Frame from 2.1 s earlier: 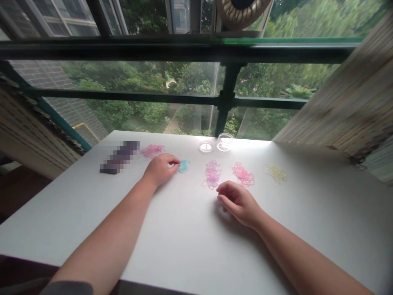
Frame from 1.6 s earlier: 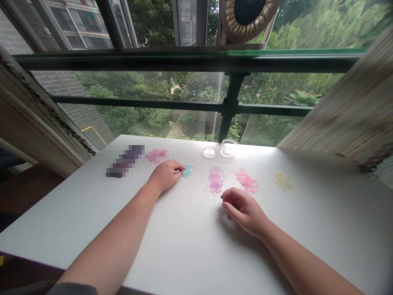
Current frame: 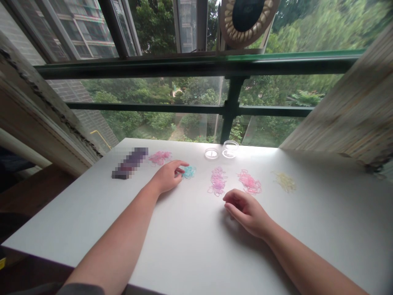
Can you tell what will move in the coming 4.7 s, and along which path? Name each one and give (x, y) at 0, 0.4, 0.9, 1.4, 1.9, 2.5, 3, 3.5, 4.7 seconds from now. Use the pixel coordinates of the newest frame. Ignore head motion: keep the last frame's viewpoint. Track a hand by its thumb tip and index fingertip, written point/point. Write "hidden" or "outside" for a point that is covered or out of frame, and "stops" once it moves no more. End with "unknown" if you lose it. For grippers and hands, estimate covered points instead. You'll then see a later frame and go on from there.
left hand: (180, 176)/(189, 168) (183, 173)/(186, 164) (186, 178)/(188, 170) (185, 175)/(189, 172) (150, 166)/(152, 162) (161, 163)/(161, 163) (161, 164)/(159, 165) (223, 195)/(225, 195) (222, 203)/(223, 202)
right hand: (227, 205)/(226, 205) (227, 206)/(226, 205) (227, 205)/(225, 206) (227, 205)/(225, 205) (227, 205)/(226, 208) (226, 204)/(227, 209) (227, 205)/(227, 209) (229, 200)/(229, 196) (232, 205)/(231, 206)

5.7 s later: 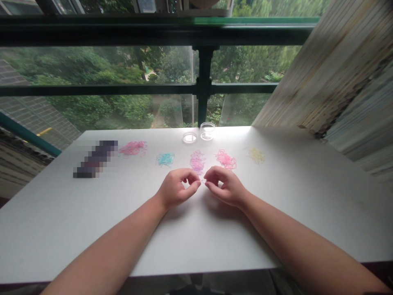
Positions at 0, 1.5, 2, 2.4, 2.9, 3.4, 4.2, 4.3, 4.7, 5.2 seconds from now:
small purple rubber band: (203, 181) (202, 183) (202, 181) (201, 180) (194, 169) hidden hidden hidden hidden hidden
left hand: (198, 183)/(198, 185) (198, 184)/(198, 186) (199, 184)/(199, 184) (197, 181)/(199, 182) (192, 170)/(193, 169) (193, 170)/(194, 170) (191, 170)/(193, 169) (190, 170)/(193, 169) (186, 172)/(188, 169) (190, 176)/(195, 171)
right hand: (208, 185)/(207, 182) (207, 184)/(206, 185) (207, 183)/(206, 184) (208, 182)/(206, 183) (209, 178)/(206, 178) (204, 180)/(197, 173) stops

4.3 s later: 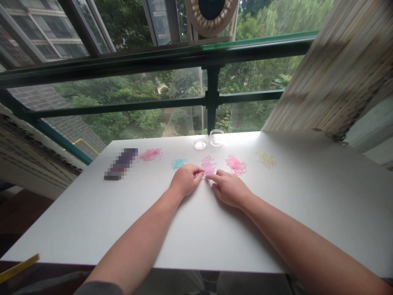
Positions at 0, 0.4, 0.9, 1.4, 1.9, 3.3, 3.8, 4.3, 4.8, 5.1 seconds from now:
left hand: (202, 174)/(204, 173) (198, 175)/(199, 173) (202, 179)/(206, 175) (204, 178)/(208, 177) (204, 178)/(206, 176) (202, 178)/(204, 176) (199, 181)/(203, 180) (203, 179)/(202, 179) (200, 177)/(199, 178) (199, 178)/(199, 179)
right hand: (216, 185)/(207, 178) (216, 184)/(207, 177) (216, 184)/(208, 176) (216, 184)/(208, 176) (219, 184)/(210, 174) (218, 185)/(210, 175) (219, 186)/(208, 179) (217, 188)/(207, 185) (217, 188)/(210, 187) (219, 189)/(216, 192)

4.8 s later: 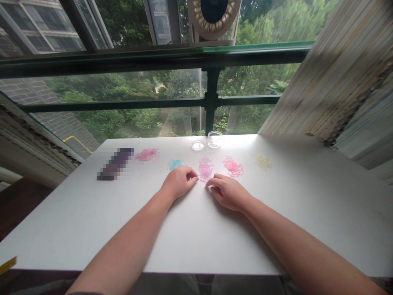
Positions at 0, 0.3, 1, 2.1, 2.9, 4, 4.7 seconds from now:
left hand: (197, 179)/(196, 180) (197, 179)/(196, 180) (152, 163)/(152, 162) (205, 175)/(205, 180) (206, 178)/(205, 182) (207, 181)/(206, 183) (207, 182)/(207, 184)
right hand: (215, 190)/(207, 189) (217, 191)/(213, 194) (215, 191)/(214, 195) (211, 182)/(209, 179) (212, 181)/(211, 182) (213, 184)/(210, 182) (214, 184)/(210, 181)

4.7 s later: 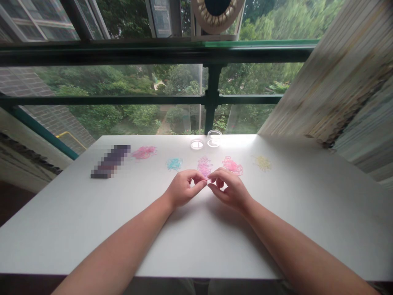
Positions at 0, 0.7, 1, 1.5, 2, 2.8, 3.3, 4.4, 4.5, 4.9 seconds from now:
small pink rubber band: (208, 180) (207, 181) (207, 181) (207, 181) (210, 180) (236, 171) hidden hidden hidden hidden
left hand: (206, 182)/(206, 184) (207, 184)/(206, 182) (205, 183)/(206, 182) (205, 182)/(204, 184) (204, 182)/(204, 183) (199, 180)/(199, 181) (192, 176)/(192, 177) (139, 163)/(140, 163) stops
right hand: (213, 185)/(209, 181) (213, 183)/(209, 185) (213, 184)/(209, 185) (213, 184)/(210, 182) (218, 180)/(215, 180) (242, 172)/(237, 173) (243, 168)/(238, 170) (224, 186)/(223, 189) stops

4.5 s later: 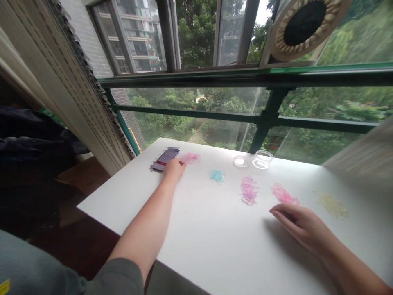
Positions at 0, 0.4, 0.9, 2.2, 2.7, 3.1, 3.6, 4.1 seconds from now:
left hand: (185, 165)/(185, 166) (185, 164)/(184, 166) (186, 162)/(186, 162) (252, 208)/(248, 205) (252, 210)/(251, 204) (248, 207)/(248, 208) stops
right hand: (274, 214)/(271, 218) (275, 214)/(272, 217) (275, 213)/(272, 215) (260, 212)/(257, 210) (261, 212)/(258, 212) stops

